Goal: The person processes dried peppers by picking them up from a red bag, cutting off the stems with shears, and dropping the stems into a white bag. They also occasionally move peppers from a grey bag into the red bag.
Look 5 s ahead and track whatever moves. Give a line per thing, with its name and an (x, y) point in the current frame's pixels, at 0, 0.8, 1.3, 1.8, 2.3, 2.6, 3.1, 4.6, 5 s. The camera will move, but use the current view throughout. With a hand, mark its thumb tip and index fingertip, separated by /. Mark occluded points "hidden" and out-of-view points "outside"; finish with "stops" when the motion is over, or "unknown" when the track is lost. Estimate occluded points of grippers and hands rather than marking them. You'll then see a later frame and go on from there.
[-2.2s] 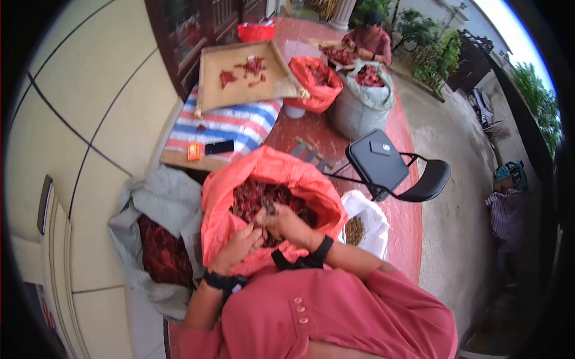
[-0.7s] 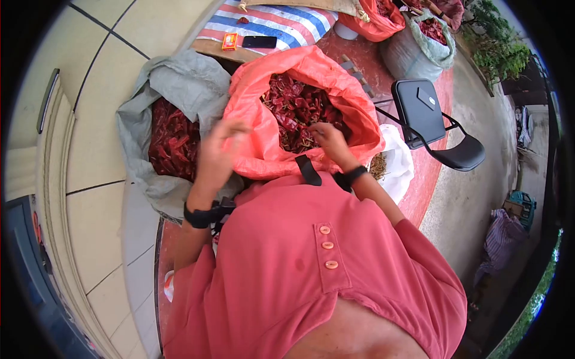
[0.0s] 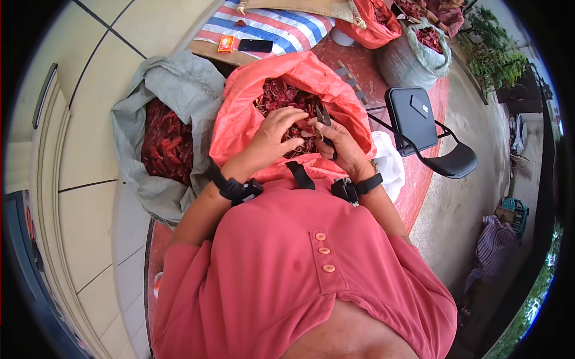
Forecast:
small metal shears: (323, 117) (305, 137) (322, 109) (303, 114) (331, 100) (396, 133) hidden (323, 101) (328, 108)
dried red pepper: (307, 126) (296, 134) (300, 128) (290, 120) (297, 124) hidden hidden hidden hidden
left hand: (299, 137)/(305, 114) (305, 134)/(307, 132) (301, 128)/(303, 138) (293, 112)/(299, 117) (297, 122)/(306, 129) (232, 114)/(241, 108) (224, 121)/(228, 109) (302, 120)/(304, 130) (308, 126)/(311, 130)
right hand: (319, 124)/(311, 123) (303, 131)/(304, 126) (311, 110)/(308, 116) (296, 110)/(298, 109) (324, 96)/(321, 111) (386, 129)/(384, 133) (314, 140)/(312, 136) (307, 101)/(302, 107) (328, 101)/(321, 102)

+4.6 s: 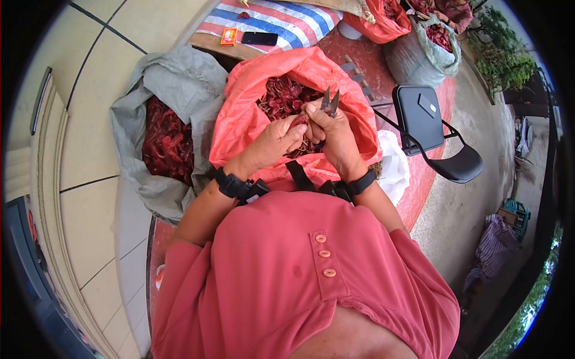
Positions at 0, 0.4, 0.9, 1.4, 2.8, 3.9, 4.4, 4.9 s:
small metal shears: (329, 107) (334, 113) hidden hidden (348, 93) (382, 97) (383, 93) (372, 107)
dark dried red pepper: hidden hidden hidden hidden (331, 107) (363, 97) (371, 96) (333, 100)
left hand: (306, 127)/(308, 137) (312, 133)/(315, 137) (190, 124)/(184, 109) (229, 142)/(236, 127) (337, 117)/(335, 92) (369, 104)/(357, 74) (377, 102)/(366, 75) (336, 105)/(333, 94)
right hand: (312, 107)/(307, 112) (334, 105)/(327, 106) (399, 161)/(401, 156) (324, 144)/(322, 143) (342, 104)/(339, 109) (387, 107)/(386, 92) (395, 102)/(382, 107) (374, 117)/(365, 112)

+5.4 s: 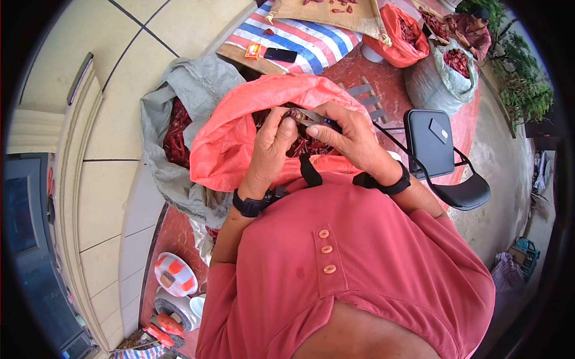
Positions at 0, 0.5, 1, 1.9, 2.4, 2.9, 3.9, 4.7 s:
small metal shears: (316, 119) (308, 110) (302, 111) (305, 120) (318, 121) (307, 142) (290, 176) (285, 171)
red woven sack of peppers: (280, 131) (280, 131) (280, 131) (280, 131) (280, 131) (280, 131) (289, 113) (287, 115)
dark dried red pepper: (291, 117) (290, 108) (290, 110) (295, 125) (259, 135) hidden hidden hidden
left hand: (292, 118)/(298, 116) (290, 112)/(296, 108) (289, 114)/(301, 118) (300, 128)/(308, 124) (252, 142)/(258, 132) (260, 159)/(262, 147) (270, 100)/(266, 100) (272, 102)/(268, 101)
right hand: (310, 132)/(314, 119) (303, 118)/(309, 115) (309, 115)/(306, 124) (305, 131)/(313, 122) (319, 135)/(327, 129) (292, 165)/(288, 160) (286, 178)/(284, 182) (281, 173)/(278, 175)

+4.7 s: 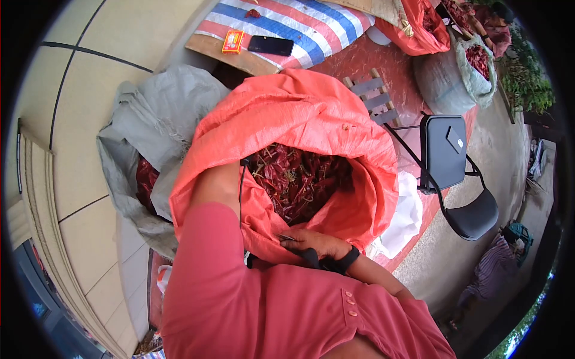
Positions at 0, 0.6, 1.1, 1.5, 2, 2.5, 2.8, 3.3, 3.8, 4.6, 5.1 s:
small metal shears: (288, 238) (288, 232) (288, 230) (287, 228) hidden hidden hidden hidden hidden (316, 229) (335, 203)
red woven sack of peppers: (287, 167) (284, 165) (283, 165) (285, 166) (288, 178) (286, 180) (288, 180) (295, 178) (293, 178) (287, 176) (287, 176)
left hand: (262, 117)/(257, 112) (265, 120)/(259, 115) (265, 123)/(260, 117) (266, 123)/(260, 117) (275, 134)/(270, 122) (324, 191)/(311, 176) (271, 153)/(268, 143) (264, 152)/(252, 152) (272, 180)/(266, 188) (289, 185)/(277, 185) (284, 236)/(284, 217)
right hand: (284, 244)/(279, 240) (282, 239)/(280, 237) (282, 235)/(275, 232) (282, 235)/(275, 229) (297, 256)/(276, 237) (300, 265)/(290, 254) (303, 264)/(287, 249) (307, 260)/(291, 241) (305, 257)/(294, 249) (311, 236)/(305, 229) (317, 207)/(314, 203)

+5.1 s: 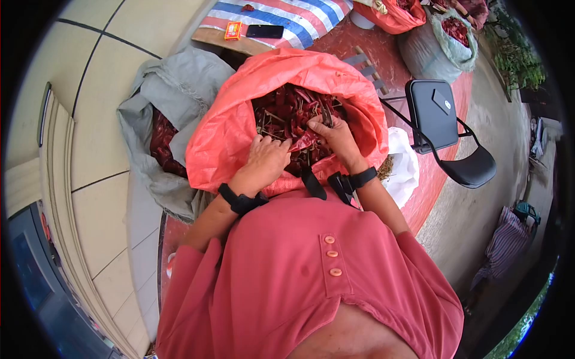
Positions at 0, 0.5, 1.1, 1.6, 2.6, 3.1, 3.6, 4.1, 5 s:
small metal shears: (327, 119) (330, 122) (324, 122) (396, 151) (336, 122) (324, 131) (321, 139) (333, 132) (340, 128)
dried red pepper: (307, 137) (309, 131) (309, 142) (287, 152) (285, 134) (292, 140) (296, 154) (297, 163) hidden
dried red pepper: hidden hidden hidden hidden (305, 128) (299, 135) (302, 149) (306, 157) hidden
left hand: (288, 156)/(287, 139) (312, 137)/(306, 121) (308, 151)/(301, 149) (293, 157)/(293, 148) (296, 137)/(296, 118) (306, 143)/(301, 123) (307, 153)/(300, 148) (302, 161)/(302, 156) (169, 139)/(159, 123)
right hand: (313, 123)/(310, 123) (314, 124)/(313, 121) (312, 122)/(313, 132) (385, 142)/(384, 144) (317, 128)/(317, 124) (306, 137)/(302, 131) (306, 141)/(310, 140) (327, 131)/(326, 135) (325, 127)/(329, 119)

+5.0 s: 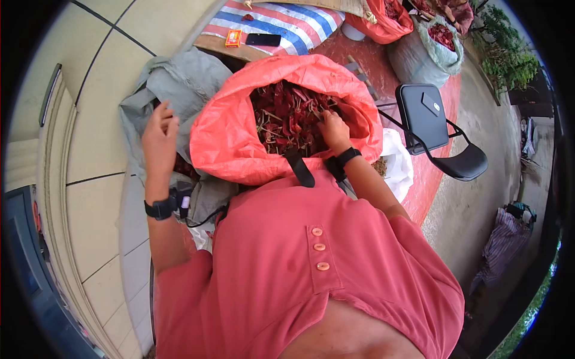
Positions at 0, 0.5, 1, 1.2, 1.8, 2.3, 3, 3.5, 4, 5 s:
small metal shears: (338, 114) (340, 114) (389, 146) (405, 158) (388, 183) (387, 167) (338, 123) (356, 128) (377, 131) hidden
long dry twig: hidden (318, 99) (361, 113) (409, 141) (396, 168) (407, 177) (407, 177) (407, 177) (407, 177) hidden
left hand: (176, 119)/(168, 104) (305, 119)/(299, 95) (333, 119)/(336, 110) (317, 132)/(323, 121) (317, 137)/(325, 126) (301, 131)/(308, 119) (324, 129)/(326, 121) (345, 128)/(343, 123) (363, 138)/(363, 140) (355, 138)/(347, 147)
right hand: (322, 122)/(326, 115) (331, 115)/(328, 119) (364, 128)/(362, 128) (403, 155)/(399, 157) (385, 182)/(385, 180) (382, 165)/(382, 163) (333, 128)/(335, 122) (350, 130)/(350, 130) (365, 131)/(364, 130) (411, 167)/(412, 168)

